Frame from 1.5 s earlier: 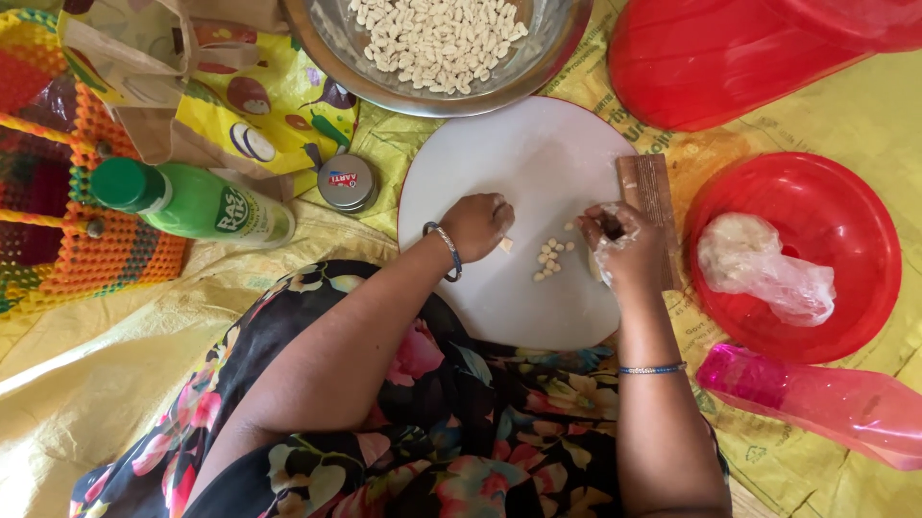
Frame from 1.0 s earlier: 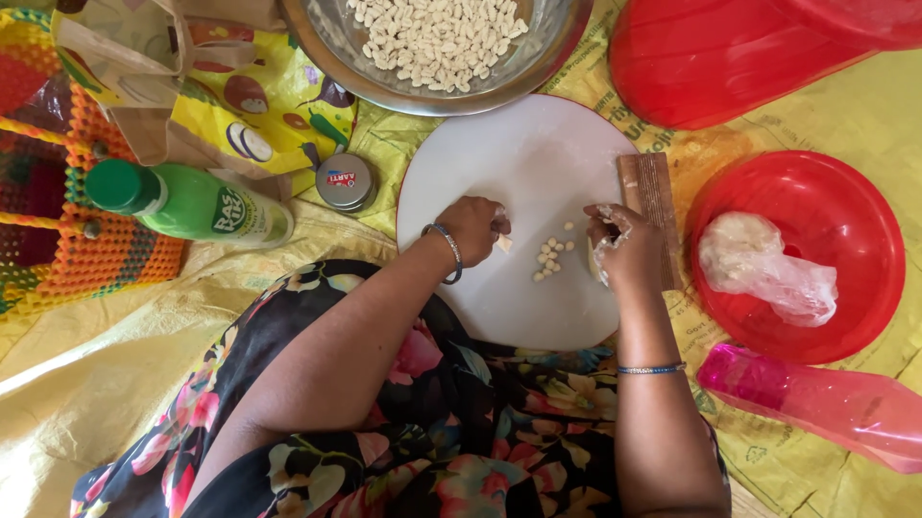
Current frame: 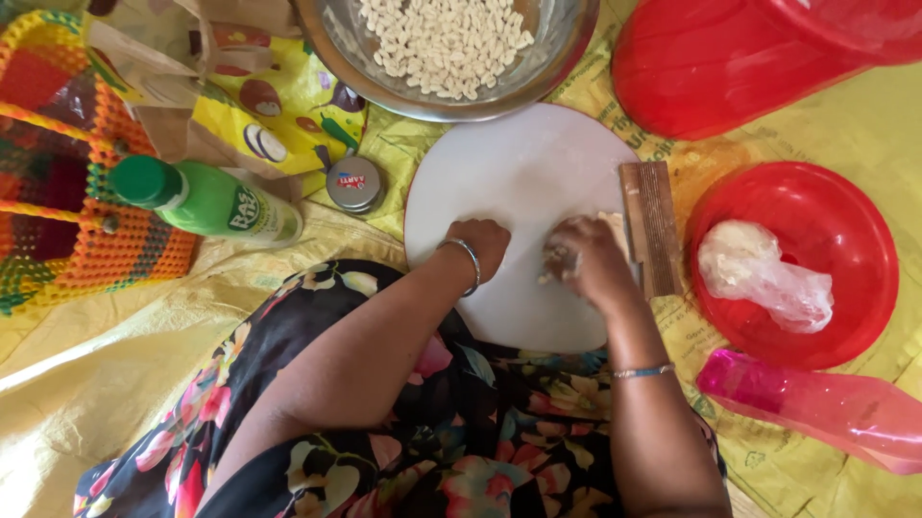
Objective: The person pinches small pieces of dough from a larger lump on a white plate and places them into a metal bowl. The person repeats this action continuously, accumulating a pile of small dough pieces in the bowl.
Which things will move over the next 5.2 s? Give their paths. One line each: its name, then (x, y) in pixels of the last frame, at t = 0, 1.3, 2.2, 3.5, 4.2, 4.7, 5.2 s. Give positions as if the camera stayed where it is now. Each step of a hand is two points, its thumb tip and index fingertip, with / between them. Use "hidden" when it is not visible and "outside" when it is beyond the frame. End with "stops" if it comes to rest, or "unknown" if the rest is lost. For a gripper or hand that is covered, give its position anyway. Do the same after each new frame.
tiny dough ball: hidden hidden hidden (537, 249) (542, 250) (592, 215) (581, 223)
left hand: (489, 251)/(492, 250) (514, 234)/(510, 238) (511, 240)/(505, 243) (525, 246)/(524, 250) (516, 242)/(512, 244) (499, 202)/(499, 218) (501, 223)/(513, 232)
right hand: (552, 268)/(548, 244) (548, 245)/(552, 240) (565, 240)/(566, 227) (542, 260)/(545, 236) (542, 258)/(545, 245) (590, 219)/(595, 208) (591, 232)/(593, 219)

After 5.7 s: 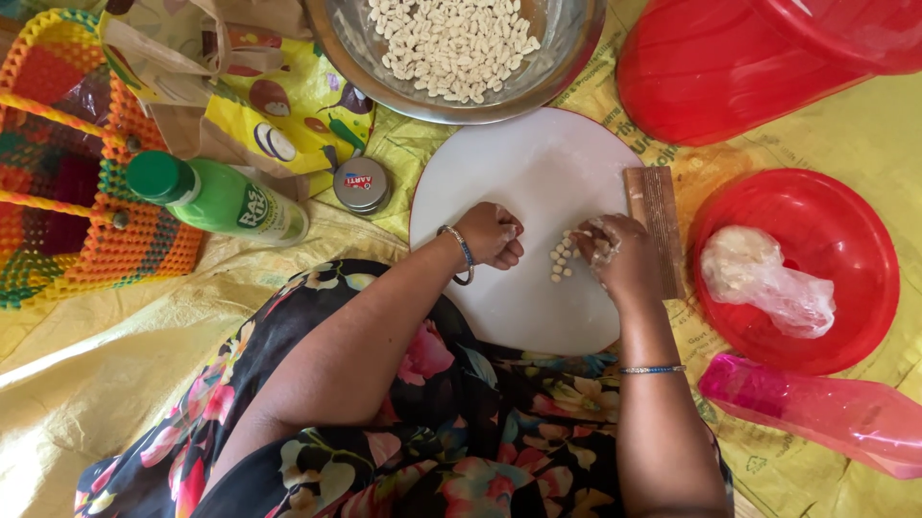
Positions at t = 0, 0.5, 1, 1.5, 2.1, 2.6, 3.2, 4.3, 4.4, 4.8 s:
left hand: (512, 228)/(519, 234) (509, 226)/(519, 231) (517, 218)/(514, 242) (517, 237)/(525, 242) (535, 246)/(533, 246) (496, 241)/(499, 224) (507, 231)/(514, 234) (526, 244)/(519, 244) (534, 239)/(527, 241) (538, 243)/(536, 244)
right hand: (577, 237)/(588, 229) (584, 234)/(578, 211) (580, 249)/(579, 231) (569, 253)/(566, 235) (539, 253)/(544, 236) (600, 220)/(610, 218) (589, 245)/(585, 227) (577, 250)/(585, 231) (570, 248)/(571, 237) (546, 250)/(553, 230)

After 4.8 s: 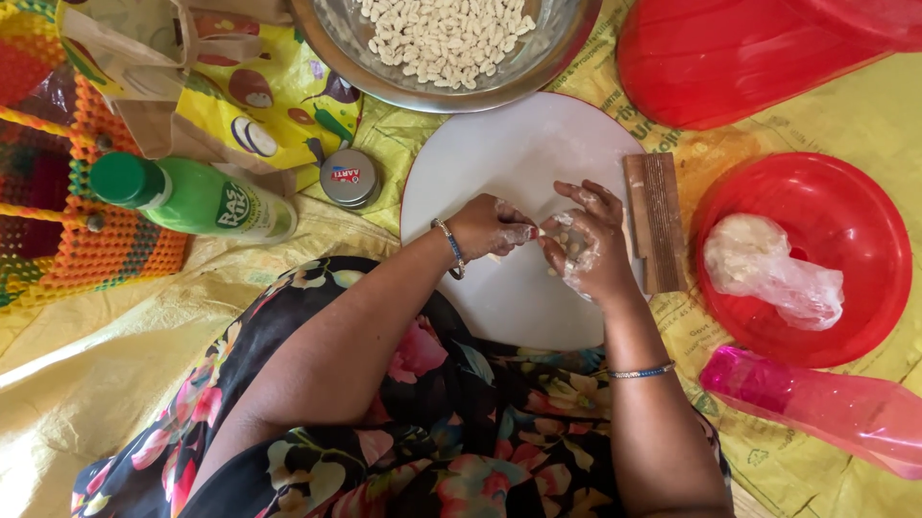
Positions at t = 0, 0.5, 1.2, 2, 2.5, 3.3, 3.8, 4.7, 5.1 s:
tiny dough ball: (539, 232) (556, 235) (593, 223) hidden hidden hidden hidden hidden hidden
left hand: (534, 234)/(532, 235) (516, 225)/(514, 230) (499, 219)/(508, 222) (510, 209)/(509, 229) (504, 222)/(514, 226) (517, 220)/(516, 226) (506, 223)/(515, 228) (511, 233)/(514, 244) (511, 236)/(516, 245)
right hand: (542, 242)/(548, 221) (551, 237)/(555, 231) (594, 230)/(599, 211) (555, 258)/(554, 245) (568, 253)/(562, 236) (563, 241)/(568, 234) (552, 252)/(558, 248) (553, 264)/(552, 255) (555, 265)/(551, 254)

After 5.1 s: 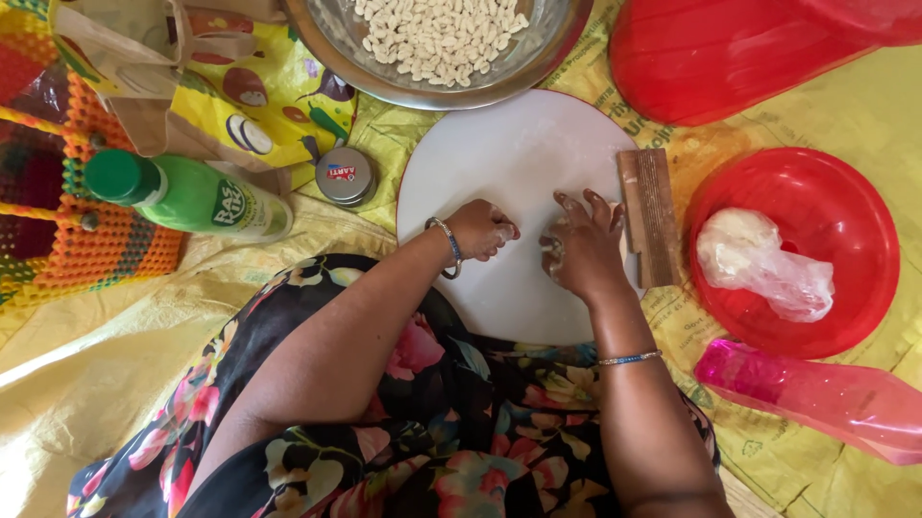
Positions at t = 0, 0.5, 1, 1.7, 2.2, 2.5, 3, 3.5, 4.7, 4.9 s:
tiny dough ball: hidden (529, 234) (534, 238) (595, 205) (571, 220) hidden hidden hidden hidden hidden
left hand: (511, 231)/(515, 240) (528, 235)/(525, 239) (521, 237)/(516, 238) (504, 216)/(503, 225) (493, 228)/(506, 228) (495, 235)/(506, 230) (513, 218)/(505, 231) (506, 224)/(505, 230) (513, 239)/(527, 230) (517, 240)/(523, 228)
right hand: (554, 259)/(551, 248) (536, 241)/(540, 227) (531, 246)/(536, 230) (595, 210)/(597, 197) (581, 231)/(583, 216) (583, 232)/(589, 210) (578, 224)/(587, 213) (581, 224)/(583, 216) (542, 241)/(540, 217) (536, 248)/(537, 217)

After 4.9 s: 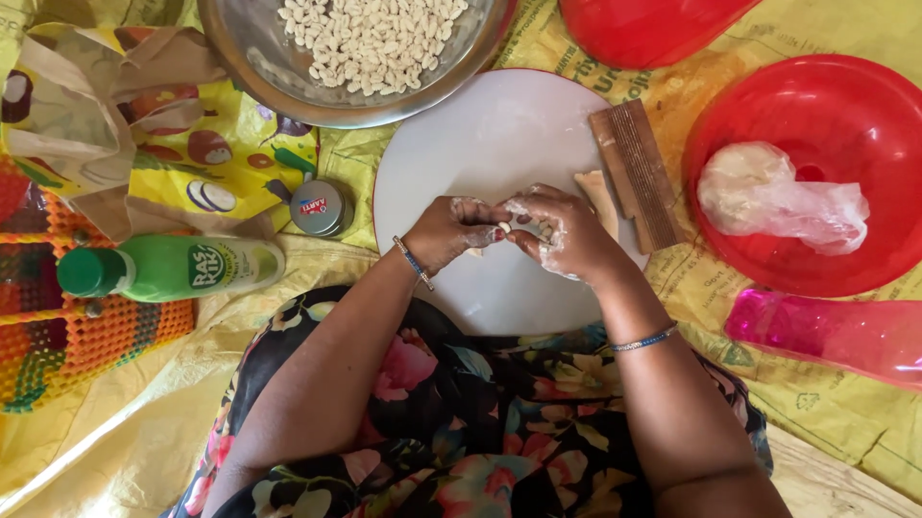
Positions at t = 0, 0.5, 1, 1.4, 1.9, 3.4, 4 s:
small strip of dough: (474, 252) hidden hidden hidden (493, 242) hidden hidden
tiny dough ball: (504, 227) (520, 217) (537, 207) (551, 199) (572, 192) hidden hidden
left hand: (497, 234)/(504, 218) (507, 226)/(513, 228) (507, 228)/(515, 230) (500, 234)/(501, 220) (486, 247)/(485, 235) (506, 245)/(500, 250) (483, 249)/(470, 248)
right hand: (512, 240)/(503, 209) (506, 239)/(511, 214) (506, 238)/(508, 214) (545, 209)/(548, 193) (580, 202)/(575, 192) (507, 263)/(509, 258) (523, 251)/(539, 249)

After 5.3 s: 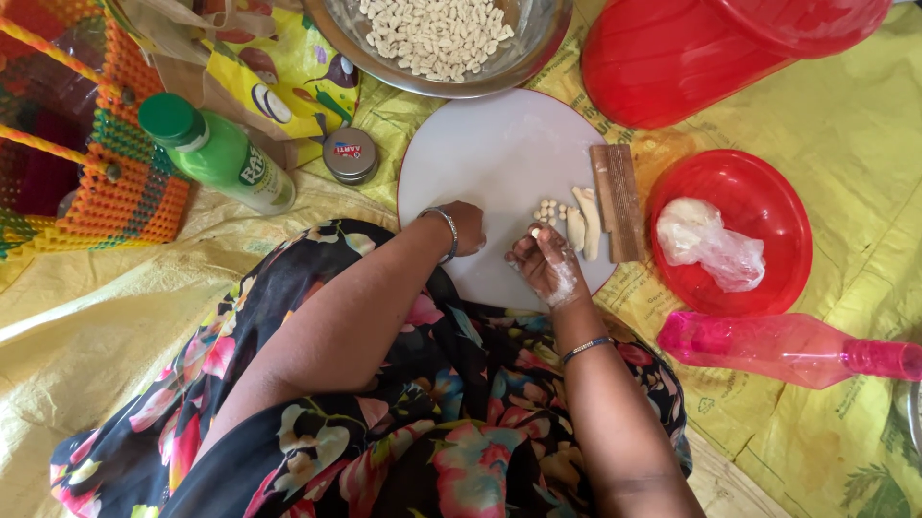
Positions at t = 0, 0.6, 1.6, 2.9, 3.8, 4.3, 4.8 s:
tiny dough ball: (534, 232) (572, 215) hidden hidden hidden hidden hidden
tiny dough ball: hidden hidden (509, 229) (512, 237) (557, 220) (576, 221) hidden
left hand: (478, 239)/(467, 236) (479, 240)/(480, 240) (511, 229)/(504, 232) (502, 235)/(492, 239) (496, 231)/(490, 230) stops
right hand: (543, 232)/(537, 234) (580, 226)/(577, 217) (576, 241)/(577, 215) (511, 243)/(510, 237) (568, 226)/(558, 220) (577, 228)/(577, 217) (572, 258)/(569, 237)

